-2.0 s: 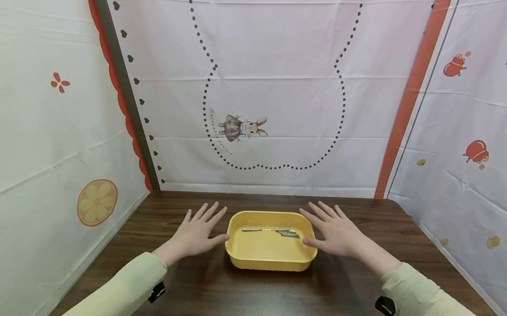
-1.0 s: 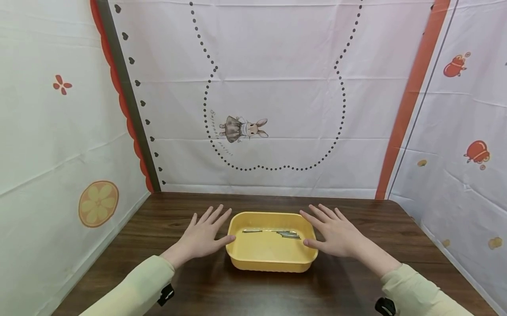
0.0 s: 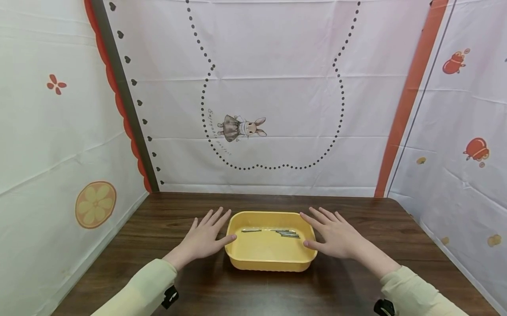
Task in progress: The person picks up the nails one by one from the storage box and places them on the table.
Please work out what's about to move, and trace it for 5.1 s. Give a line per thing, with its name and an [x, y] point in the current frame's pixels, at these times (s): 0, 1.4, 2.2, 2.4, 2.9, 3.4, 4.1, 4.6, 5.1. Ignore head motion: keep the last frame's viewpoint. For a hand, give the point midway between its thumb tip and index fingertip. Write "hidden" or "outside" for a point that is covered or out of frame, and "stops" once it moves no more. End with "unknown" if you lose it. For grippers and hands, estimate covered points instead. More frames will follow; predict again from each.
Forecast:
left hand: [229, 224] [247, 219] unknown
right hand: [300, 229] [306, 228] [307, 231] stops

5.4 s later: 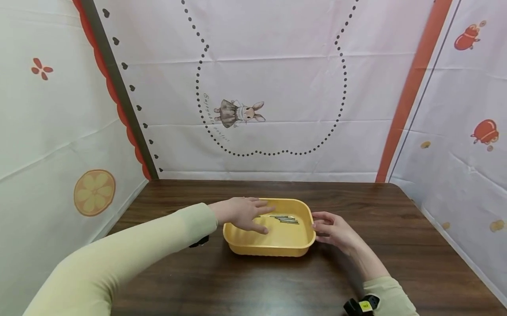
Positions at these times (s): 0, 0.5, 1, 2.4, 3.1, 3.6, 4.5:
left hand: [269, 220] [277, 220] [278, 220] [287, 219] [288, 223] stops

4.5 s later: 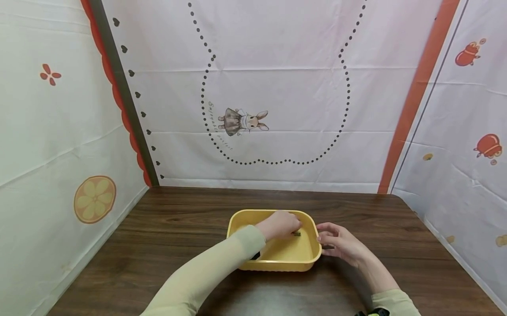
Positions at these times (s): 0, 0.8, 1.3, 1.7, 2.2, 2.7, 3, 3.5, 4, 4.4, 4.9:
thin silver metal nail: hidden hidden hidden hidden hidden hidden [300, 236] [295, 224] [276, 205] [260, 205] hidden
left hand: [293, 234] [292, 237] [291, 239] [291, 241] [293, 240] [291, 239] [289, 238] [283, 225] [268, 206] [252, 207] [227, 214]
right hand: [313, 234] [314, 238] [316, 240] [316, 242] [318, 243] [317, 244] stops

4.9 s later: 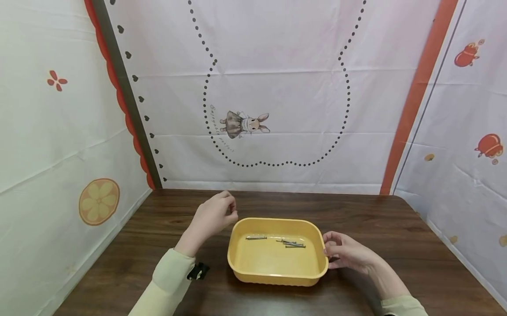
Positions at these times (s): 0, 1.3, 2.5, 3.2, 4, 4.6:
thin silver metal nail: hidden [218, 233] [215, 241] stops
left hand: [229, 216] [208, 243] [205, 249] stops

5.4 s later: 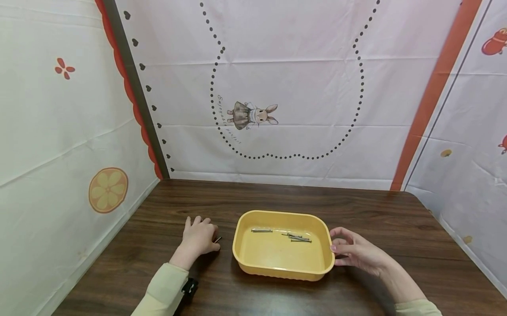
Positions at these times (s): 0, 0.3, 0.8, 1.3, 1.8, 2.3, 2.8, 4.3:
left hand: [210, 246] [210, 246] [216, 234] [217, 229] [225, 219] [235, 213] [248, 206] [288, 222]

